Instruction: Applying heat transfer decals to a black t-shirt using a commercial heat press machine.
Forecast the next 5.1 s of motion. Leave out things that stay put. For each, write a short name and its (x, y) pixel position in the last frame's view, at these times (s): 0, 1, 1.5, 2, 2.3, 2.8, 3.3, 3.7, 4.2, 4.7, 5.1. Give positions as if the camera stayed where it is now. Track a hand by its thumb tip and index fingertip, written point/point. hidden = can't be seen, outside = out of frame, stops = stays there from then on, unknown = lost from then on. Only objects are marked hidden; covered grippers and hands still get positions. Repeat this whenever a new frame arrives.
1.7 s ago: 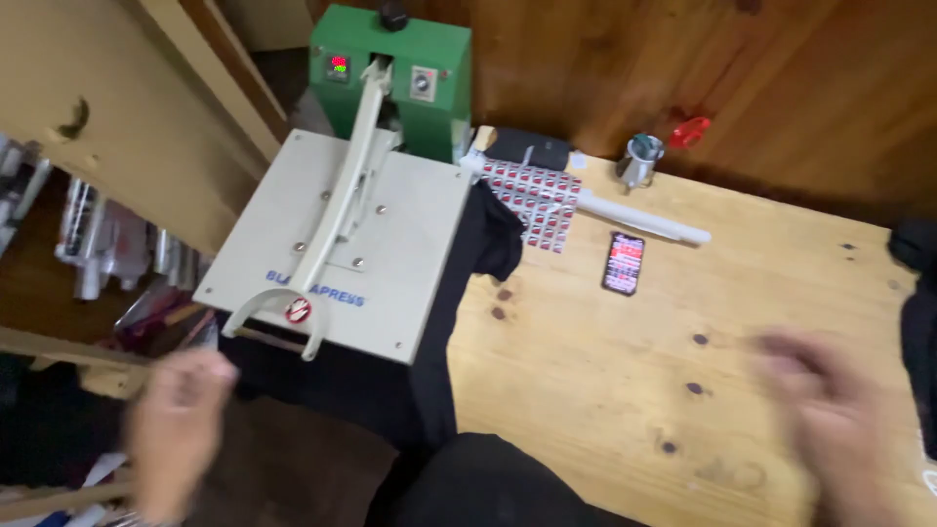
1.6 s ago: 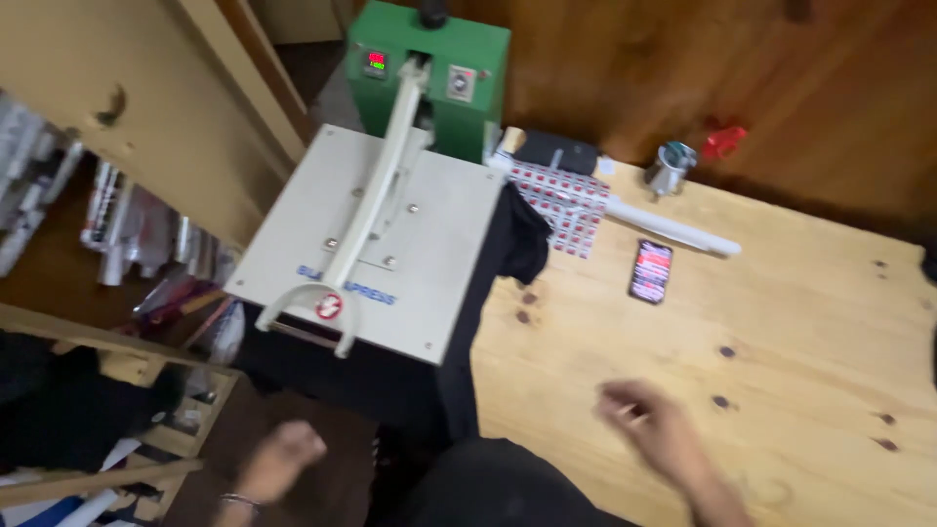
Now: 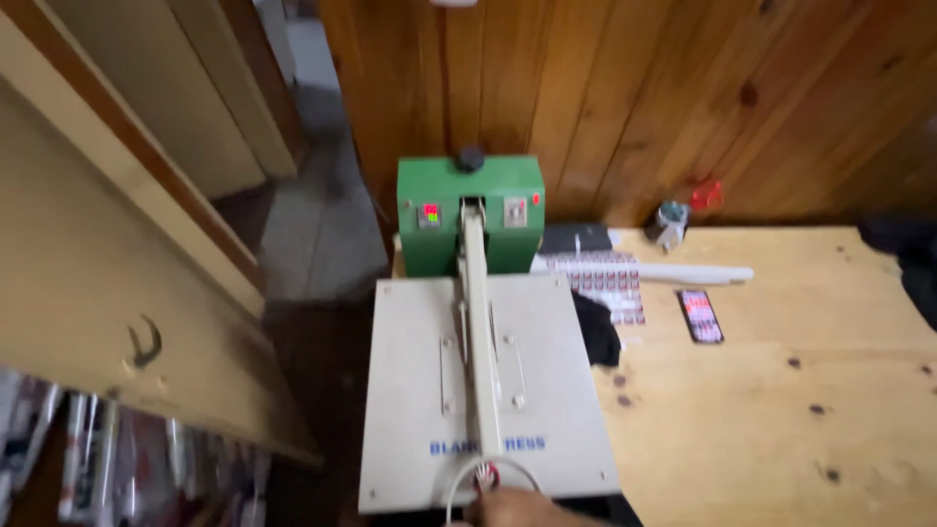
black t-shirt: (597, 334) (597, 334) (597, 334) (597, 334) (468, 489) (476, 485) (494, 483) outside outside (475, 512) (481, 524)
heat press top platen with lever handle: (483, 381) (459, 357) (479, 332) (470, 327) stops
right hand: (458, 525)/outside outside (573, 427)/(547, 385) unknown

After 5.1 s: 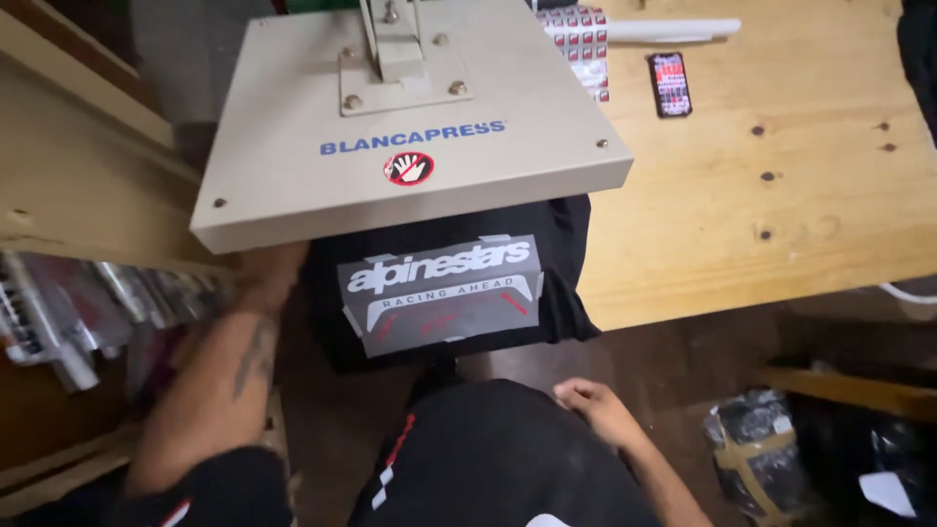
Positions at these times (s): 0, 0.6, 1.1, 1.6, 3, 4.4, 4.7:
black t-shirt: (447, 285) (717, 411) outside outside outside outside outside
left hand: (335, 206)/(325, 204) (685, 479)/(690, 461) (853, 389)/(874, 363) outside outside outside/(935, 523) outside
right hand: (563, 387)/(556, 392) (785, 378)/(754, 351) outside outside (855, 325)/(856, 328) (842, 355)/(819, 353) (849, 328)/(859, 314)

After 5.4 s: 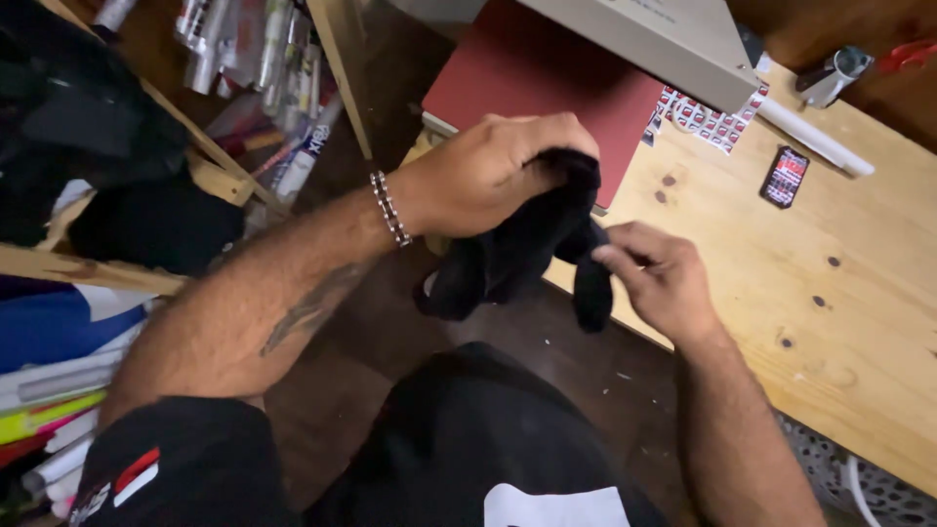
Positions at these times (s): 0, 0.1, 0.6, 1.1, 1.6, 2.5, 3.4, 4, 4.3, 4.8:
black t-shirt: (527, 242) (556, 227) (611, 240) (616, 209) (565, 192) (542, 188) (498, 130) (503, 165) (526, 186) (515, 169)
left hand: (574, 177)/(586, 165) (548, 161)/(565, 142) (378, 137)/(388, 134) (390, 160)/(383, 146) (431, 71)/(424, 92) (453, 80)/(458, 66) (452, 78)/(458, 69) (432, 159)/(415, 155) (436, 153)/(425, 161) (429, 102)/(423, 102)
right hand: (598, 262)/(601, 255) (658, 238)/(650, 230) (834, 282)/(834, 290) (818, 232)/(833, 230) (717, 206)/(717, 219) (653, 216)/(645, 205) (523, 97)/(536, 78) (559, 147)/(571, 129) (628, 192)/(630, 194) (604, 181)/(626, 193)

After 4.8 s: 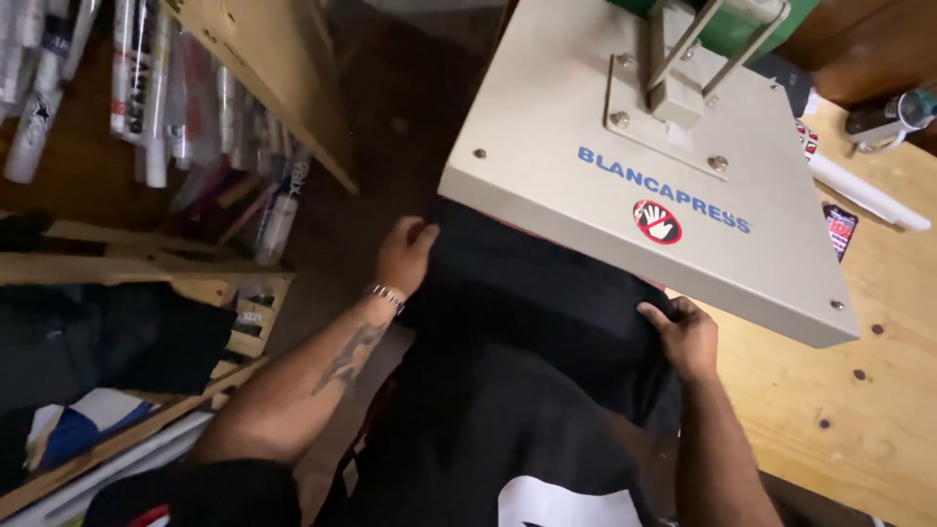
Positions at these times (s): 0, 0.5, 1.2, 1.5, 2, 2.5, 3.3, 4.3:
black t-shirt: (539, 300) (539, 299) (570, 308) (596, 319) (637, 347) (625, 353) (624, 333) (582, 302)
left hand: (431, 226)/(423, 219) (438, 203)/(425, 203) (498, 245)/(482, 197) (499, 241)/(477, 205) (479, 249)/(476, 221) (471, 250)/(466, 225) (492, 244)/(491, 217) (505, 244)/(473, 192)
right hand: (642, 308)/(666, 316) (656, 306)/(669, 314) (653, 308)/(662, 312) (683, 304)/(681, 300) (649, 252)/(655, 235) (656, 249)/(656, 240) (663, 254)/(657, 245) (716, 262)/(713, 260)

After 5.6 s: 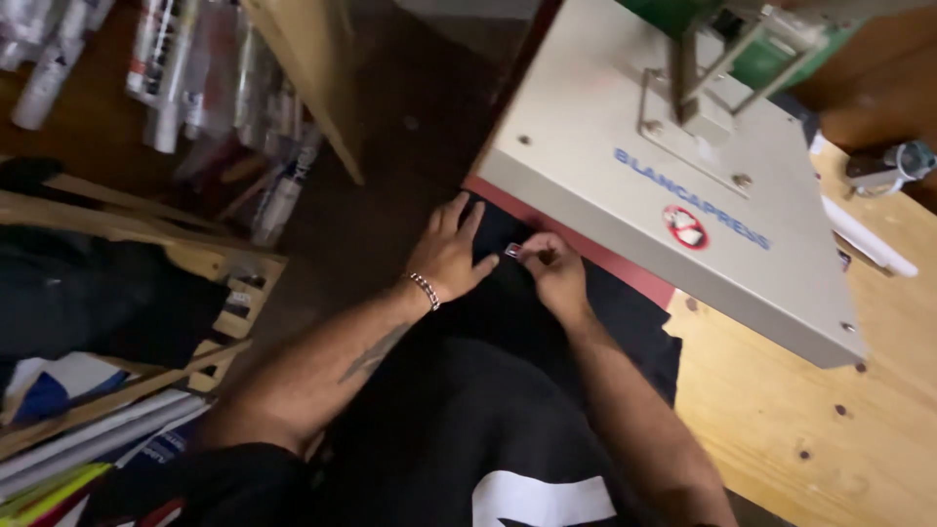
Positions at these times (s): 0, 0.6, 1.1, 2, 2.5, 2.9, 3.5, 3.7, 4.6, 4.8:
black t-shirt: (564, 315) (527, 304) (520, 306) (529, 303) (538, 300) (659, 401) stops
heat press top platen with lever handle: (688, 158) (688, 158) (688, 158) (688, 158) (662, 146) (628, 161) (589, 179) (588, 189) (593, 193) (602, 187)
small red and white decal: (512, 250) (482, 237) (468, 236) (466, 234) (469, 230) (469, 230) hidden hidden hidden hidden
left hand: (488, 263)/(468, 199) (462, 210)/(454, 205) (442, 205)/(436, 198) (452, 233)/(458, 204) (460, 207)/(454, 203) (446, 185)/(454, 204) (422, 193)/(444, 210) (432, 218)/(442, 219) (432, 221)/(437, 225) (427, 233)/(436, 232)
right hand: (526, 258)/(529, 252) (486, 235)/(491, 233) (473, 232)/(487, 220) (471, 237)/(474, 230) (483, 375)/(485, 360) unknown

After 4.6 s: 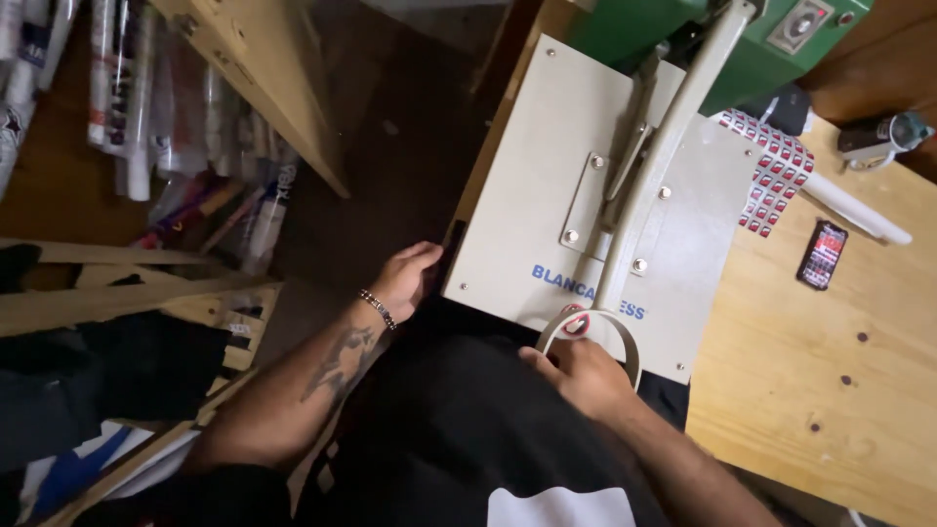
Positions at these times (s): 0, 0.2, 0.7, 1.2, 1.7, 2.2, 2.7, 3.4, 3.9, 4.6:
heat press top platen with lever handle: (608, 217) (615, 211) (634, 228) (650, 242) (661, 263) stops
left hand: (440, 251)/(445, 253) (437, 264)/(445, 261) (438, 344)/(440, 334) (430, 338)/(431, 316) (449, 330)/(446, 309) (456, 327)/(454, 307) stops
right hand: (527, 356)/(543, 364) (525, 352)/(551, 371) (521, 367)/(545, 380) (521, 389)/(533, 362) (536, 418)/(554, 384) (538, 406)/(552, 380) (544, 412)/(562, 388) stops

